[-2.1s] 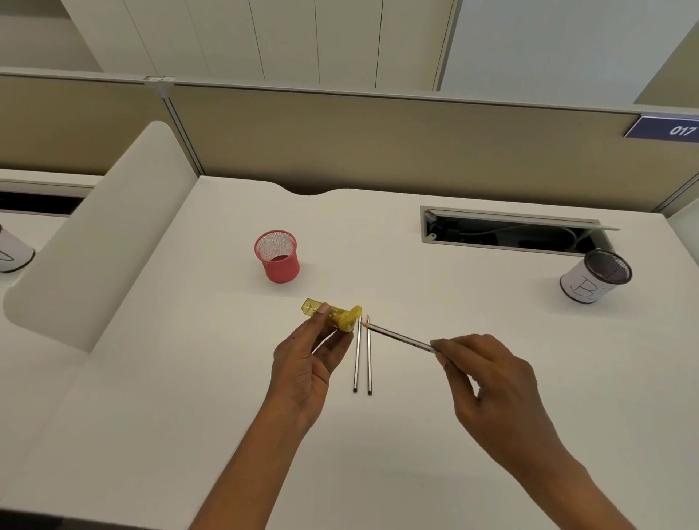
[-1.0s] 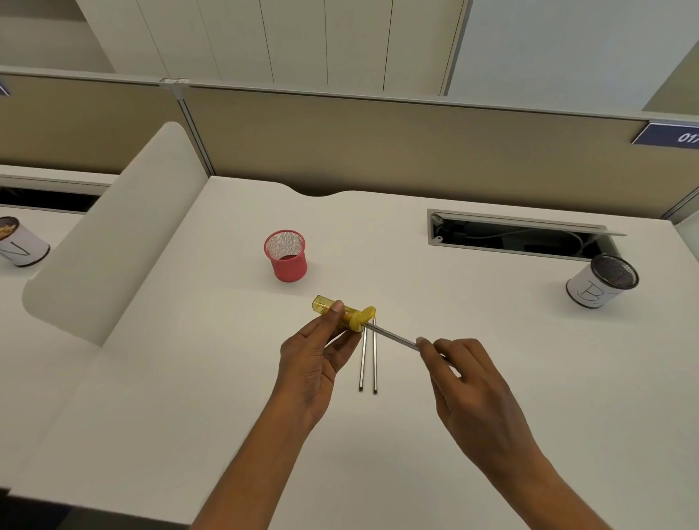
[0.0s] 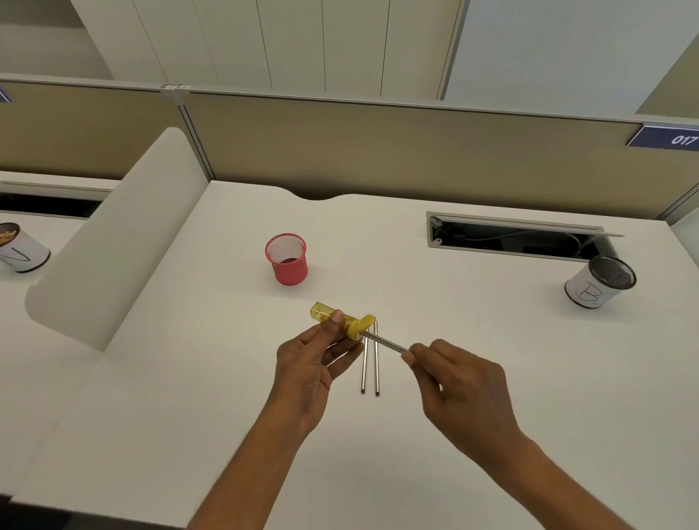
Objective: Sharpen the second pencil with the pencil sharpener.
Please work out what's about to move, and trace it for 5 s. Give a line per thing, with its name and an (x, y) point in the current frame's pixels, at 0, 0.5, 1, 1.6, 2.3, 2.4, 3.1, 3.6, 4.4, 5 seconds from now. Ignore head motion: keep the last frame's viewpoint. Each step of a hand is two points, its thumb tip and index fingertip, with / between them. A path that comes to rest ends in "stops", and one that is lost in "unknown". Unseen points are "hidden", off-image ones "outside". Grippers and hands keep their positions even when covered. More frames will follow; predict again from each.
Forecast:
yellow sharpener top with flip cover: (359, 328) (357, 319) (366, 322) (351, 316) (361, 325) (362, 326) (365, 325) (364, 327) (354, 324) (362, 327)
right hand: (409, 355)/(418, 371) (408, 350)/(414, 336) (408, 341)/(407, 368) (421, 350)/(423, 332) (409, 363)/(412, 346) (417, 355)/(423, 351) (411, 356)/(415, 350) (408, 339)/(402, 370) (414, 344)/(416, 375) (411, 351)/(418, 378)

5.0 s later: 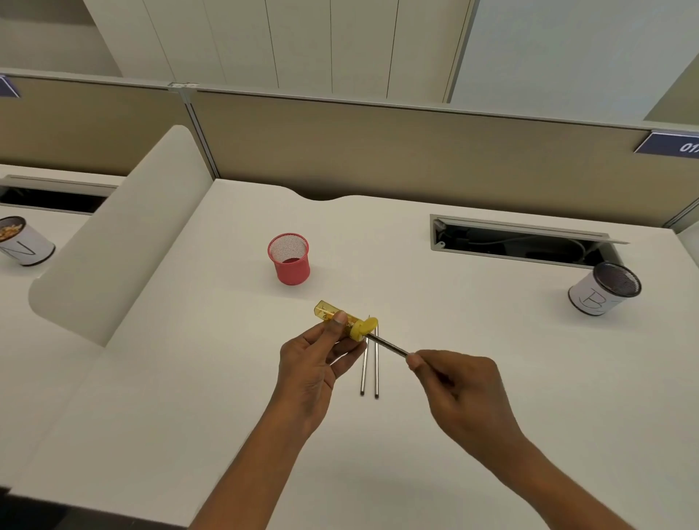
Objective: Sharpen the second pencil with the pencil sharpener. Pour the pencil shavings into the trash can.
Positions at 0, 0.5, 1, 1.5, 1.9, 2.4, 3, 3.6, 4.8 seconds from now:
silver pencil: (400, 351) (398, 351) (397, 350) (396, 341) (398, 346) (404, 350) (421, 347) (412, 337) (390, 355)
yellow sharpener top with flip cover: (363, 329) (361, 327) (363, 325) (359, 321) (360, 321) (350, 321) (347, 320) (349, 327) (348, 333)
left hand: (344, 317)/(355, 319) (344, 316)/(356, 318) (345, 311)/(356, 315) (342, 309)/(353, 314) (341, 310)/(354, 313) (333, 309)/(346, 314) (332, 311)/(345, 315) (333, 316)/(345, 320) (334, 324)/(344, 328)
right hand: (411, 355)/(418, 382) (409, 357)/(424, 363) (404, 346)/(407, 378) (416, 353)/(424, 341) (412, 344)/(411, 374) (423, 348)/(420, 382) (433, 354)/(420, 365) (411, 339)/(409, 339) (393, 360)/(393, 360)

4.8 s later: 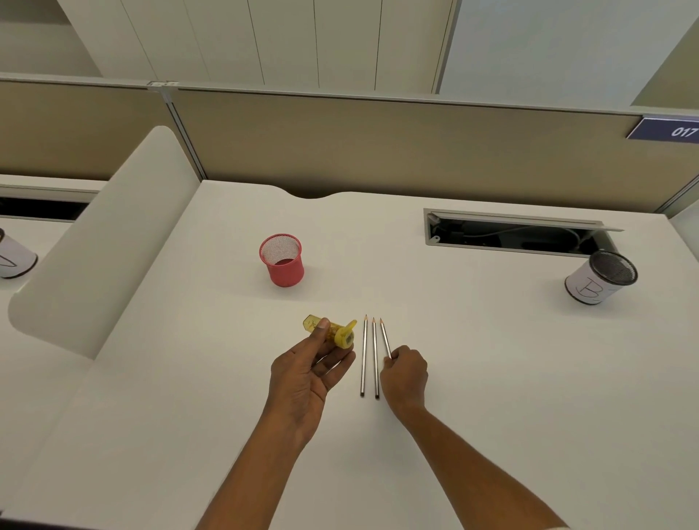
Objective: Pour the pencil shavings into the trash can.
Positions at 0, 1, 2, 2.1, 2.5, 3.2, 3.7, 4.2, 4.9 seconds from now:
silver pencil: (389, 354) (388, 358) (400, 370) stops
clear yellow sharpener body: (319, 326) (323, 326) (380, 338) (384, 340) (390, 343) (394, 355) (394, 345) (409, 334) (423, 338)
yellow sharpener top with flip cover: (345, 337) (348, 335) (389, 320) (392, 320) (391, 326) (397, 326) (394, 320) (389, 312) (404, 328)
left hand: (330, 329)/(341, 332) (337, 326)/(346, 331) (355, 322)/(365, 343) (357, 321)/(360, 318) (390, 329)/(374, 303) (390, 327)/(392, 311) (395, 327)/(391, 306) (390, 310)/(384, 296) (398, 317)/(405, 323)
right hand: (392, 359)/(392, 359) (388, 349)/(396, 344) (385, 333)/(387, 309) (387, 336)/(392, 303) (390, 340)/(400, 308) (393, 336)/(400, 300) (402, 336)/(401, 318) (389, 336)/(404, 305) (405, 341)/(395, 308)

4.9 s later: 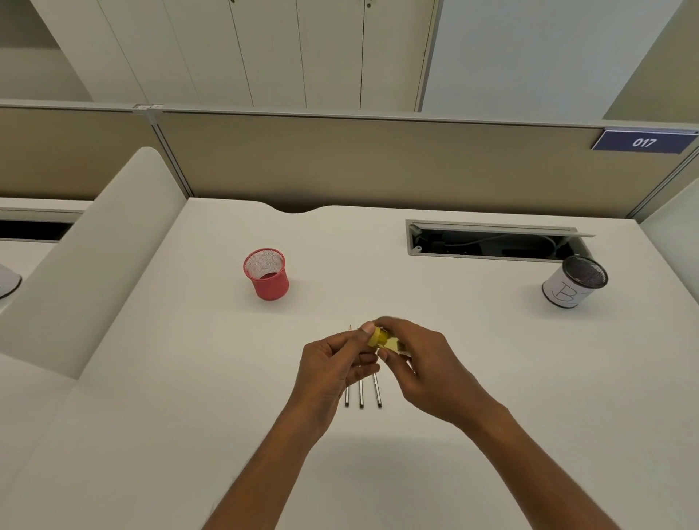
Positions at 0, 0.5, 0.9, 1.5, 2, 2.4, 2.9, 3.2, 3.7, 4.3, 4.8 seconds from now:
clear yellow sharpener body: (396, 345) (396, 358) (394, 364) (403, 361) (413, 348) (418, 347) (450, 331) (474, 311) (534, 277) (622, 249) (600, 271)
yellow sharpener top with flip cover: (378, 335) (384, 351) (382, 359) (388, 352) (391, 335) (396, 335) (421, 316) (449, 305) (471, 285) (461, 290) (451, 289)
left hand: (371, 326)/(380, 331) (378, 337)/(386, 348) (379, 344)/(388, 350) (379, 337)/(385, 354) (383, 323)/(391, 332) (390, 322)/(397, 337) (418, 306)/(430, 321) (446, 299)/(461, 309) (471, 283)/(484, 287) (459, 287)/(471, 290) (448, 286)/(460, 288)
right hand: (380, 349)/(369, 317) (379, 356)/(370, 347) (379, 365)/(372, 354) (376, 361)/(381, 332) (393, 350)/(393, 333) (396, 350)/(396, 331) (437, 329)/(432, 306) (467, 317)/(464, 294) (533, 282)/(533, 260) (617, 255)/(622, 248) (617, 282)/(620, 238)

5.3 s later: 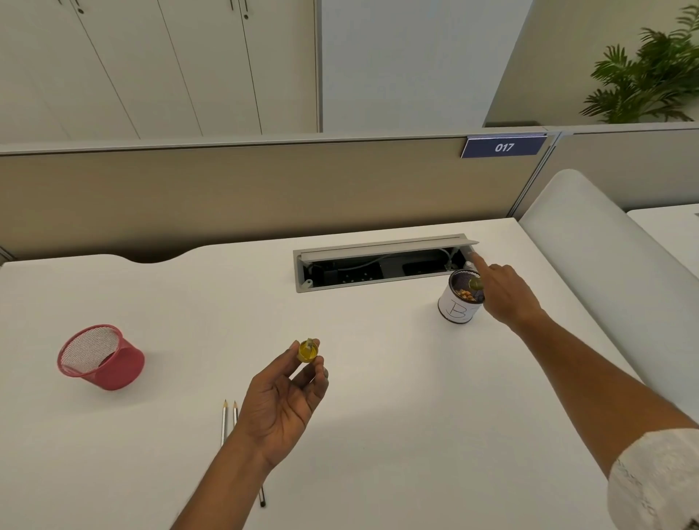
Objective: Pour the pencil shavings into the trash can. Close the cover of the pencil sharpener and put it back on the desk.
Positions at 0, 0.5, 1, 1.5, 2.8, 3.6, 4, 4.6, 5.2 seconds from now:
clear yellow sharpener body: (476, 284) (478, 289) (484, 287) (423, 272) (205, 429) (194, 464) (191, 483) (189, 500) (188, 489)
yellow sharpener top with flip cover: (308, 351) (307, 350) (303, 350) (288, 351) (150, 437) (152, 471) (154, 489) (153, 508) (149, 492)
left hand: (302, 347)/(321, 346) (301, 347)/(321, 345) (298, 347)/(317, 347) (283, 347)/(302, 344) (127, 438)/(160, 416) (126, 474)/(162, 449) (133, 487)/(169, 463) (130, 497)/(171, 487) (122, 504)/(155, 467)
right hand: (492, 290)/(476, 258) (498, 295)/(486, 278) (497, 299)/(492, 279) (425, 283)/(431, 266) (219, 439)/(205, 416) (210, 469)/(194, 448) (203, 489)/(186, 468) (184, 504)/(175, 481) (192, 494)/(187, 466)

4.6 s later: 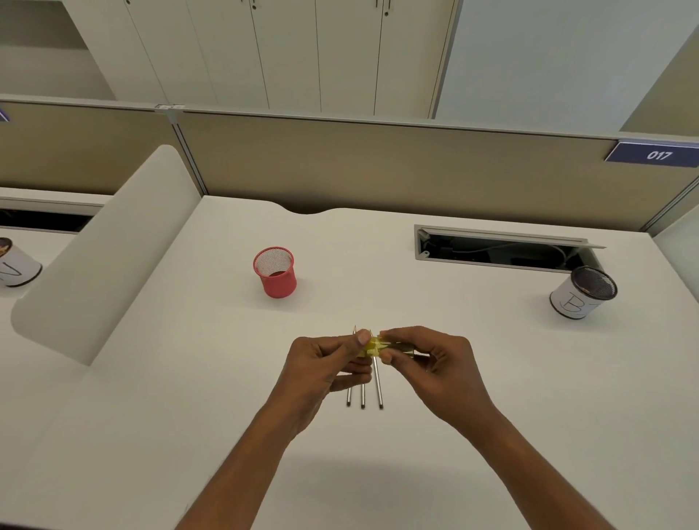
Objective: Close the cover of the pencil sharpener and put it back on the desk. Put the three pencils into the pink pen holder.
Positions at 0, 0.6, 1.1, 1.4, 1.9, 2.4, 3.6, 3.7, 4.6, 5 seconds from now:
clear yellow sharpener body: (391, 349) (391, 342) (375, 320) (370, 312) (340, 297) (308, 287) (299, 296) stops
yellow sharpener top with flip cover: (368, 346) (365, 337) (348, 317) (344, 308) (319, 298) (291, 290) (284, 301) stops
left hand: (365, 330)/(373, 342) (361, 333)/(368, 324) (348, 318)/(349, 306) (340, 315)/(340, 297) (317, 301)/(313, 294) (293, 291)/(288, 289) (283, 305)/(278, 304) (283, 305)/(277, 304) (286, 308)/(273, 310) (292, 306)/(288, 306)
right hand: (386, 351)/(383, 335) (389, 348)/(387, 330) (385, 337)/(383, 310) (382, 323)/(380, 301) (351, 304)/(347, 289) (324, 291)/(320, 280) (316, 298)/(310, 291) (315, 298)/(310, 291) (317, 305)/(320, 293) (348, 306)/(350, 300)

